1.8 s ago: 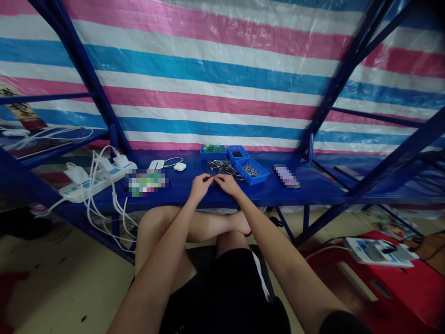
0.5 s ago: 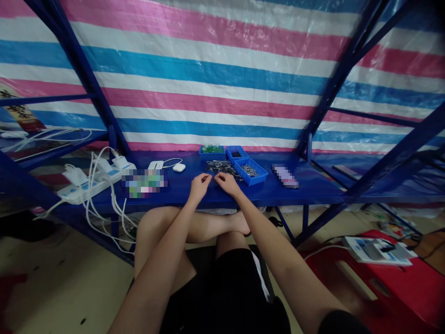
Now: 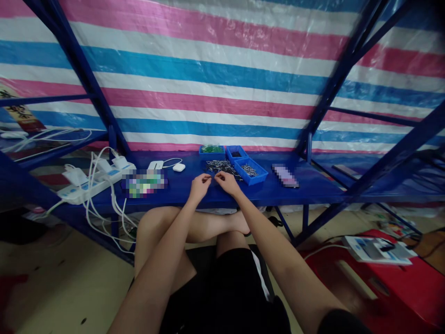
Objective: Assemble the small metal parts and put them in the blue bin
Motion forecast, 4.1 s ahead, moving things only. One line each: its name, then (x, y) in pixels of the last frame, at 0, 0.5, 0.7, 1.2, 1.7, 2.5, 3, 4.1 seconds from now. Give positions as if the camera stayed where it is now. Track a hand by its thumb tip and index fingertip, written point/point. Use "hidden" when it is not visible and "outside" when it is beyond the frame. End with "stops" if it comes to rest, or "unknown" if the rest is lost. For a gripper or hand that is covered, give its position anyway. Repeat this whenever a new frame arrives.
small metal part: (213, 176) (213, 177) (214, 177) (214, 177) (214, 177) (214, 177) (213, 177) (220, 165)
right hand: (216, 178)/(215, 179) (217, 177)/(214, 179) (217, 178)/(214, 179) (217, 178)/(214, 179) (217, 178)/(215, 178) (217, 177)/(214, 176) (217, 177)/(214, 178) (223, 166)/(221, 166)

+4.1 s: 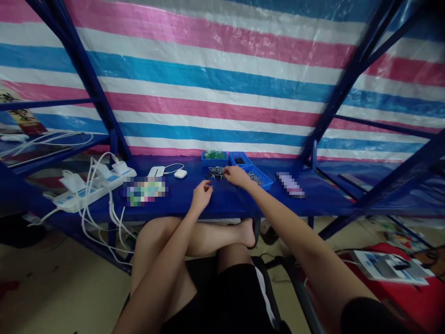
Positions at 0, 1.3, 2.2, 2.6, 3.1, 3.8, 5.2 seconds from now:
right hand: (226, 174)/(224, 174) (221, 177)/(217, 176) (216, 181)/(214, 181) (220, 179)/(217, 179) (221, 182)/(218, 181) stops

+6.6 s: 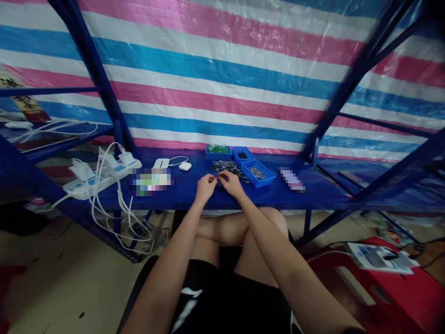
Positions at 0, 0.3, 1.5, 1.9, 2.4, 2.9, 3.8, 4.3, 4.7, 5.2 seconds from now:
small metal part: (218, 176) (218, 177) (220, 178) (220, 179) (220, 178) (218, 178) (245, 154) hidden hidden hidden
right hand: (221, 178)/(217, 175) (221, 178)/(218, 178) (222, 178)/(221, 180) (223, 178)/(221, 180) (223, 177)/(222, 180) (221, 178)/(219, 180) (243, 150)/(244, 151) (220, 183)/(218, 180) (222, 182)/(220, 182) (224, 184)/(222, 183)

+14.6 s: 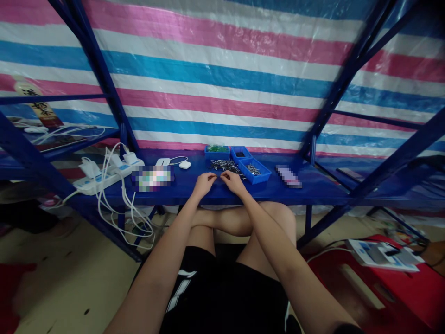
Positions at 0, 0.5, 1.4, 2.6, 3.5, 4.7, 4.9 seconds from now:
small metal part: (219, 175) (219, 177) (219, 154) hidden hidden hidden hidden
right hand: (222, 177)/(220, 178) (222, 178)/(220, 178) (220, 157)/(219, 157) (209, 163)/(208, 163) (225, 178)/(223, 177) (222, 179)/(221, 182) (223, 179)/(221, 182)

